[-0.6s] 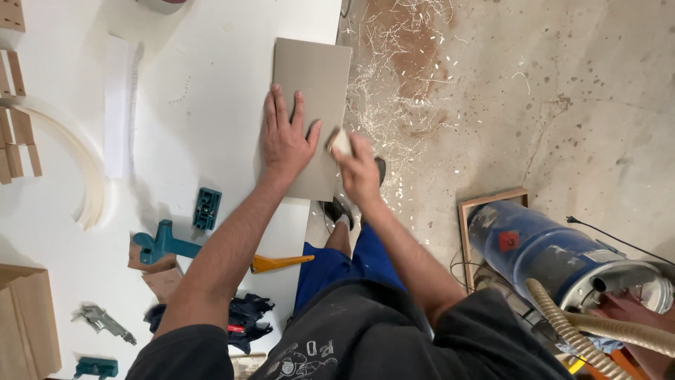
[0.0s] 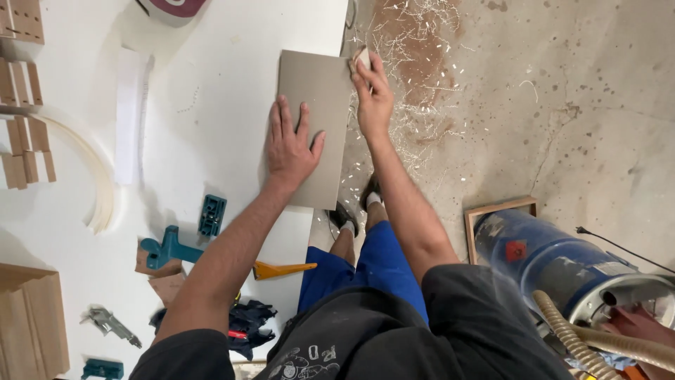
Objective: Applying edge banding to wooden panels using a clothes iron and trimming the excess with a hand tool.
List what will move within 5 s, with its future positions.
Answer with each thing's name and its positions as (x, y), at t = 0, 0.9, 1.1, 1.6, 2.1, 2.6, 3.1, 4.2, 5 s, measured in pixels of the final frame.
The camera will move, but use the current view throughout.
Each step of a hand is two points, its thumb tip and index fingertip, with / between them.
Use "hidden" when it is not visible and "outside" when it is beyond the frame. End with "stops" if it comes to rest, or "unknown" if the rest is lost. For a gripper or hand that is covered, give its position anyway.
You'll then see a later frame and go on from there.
grey-brown rectangular wooden panel: (312, 129) (312, 129) (312, 129) (312, 129) (312, 129) (312, 129) (312, 129) (303, 132) (261, 127)
small pale sanding block: (361, 60) (349, 50) (337, 146) (334, 160) (337, 131) (311, 190) (286, 247) stops
left hand: (324, 133)/(304, 103) (322, 129)/(306, 102) (315, 127)/(305, 104) (315, 127)/(304, 100) (314, 126)/(304, 102) (313, 129)/(302, 102) (311, 126)/(305, 104) (338, 171)/(329, 144) (268, 151)/(254, 168)
right hand: (356, 77)/(357, 62) (345, 66)/(340, 58) (336, 159)/(329, 153) (332, 175)/(340, 149) (335, 145)/(331, 140) (286, 254)/(279, 253) (351, 150)/(326, 144) (371, 155)/(367, 142) (273, 116)/(258, 90)

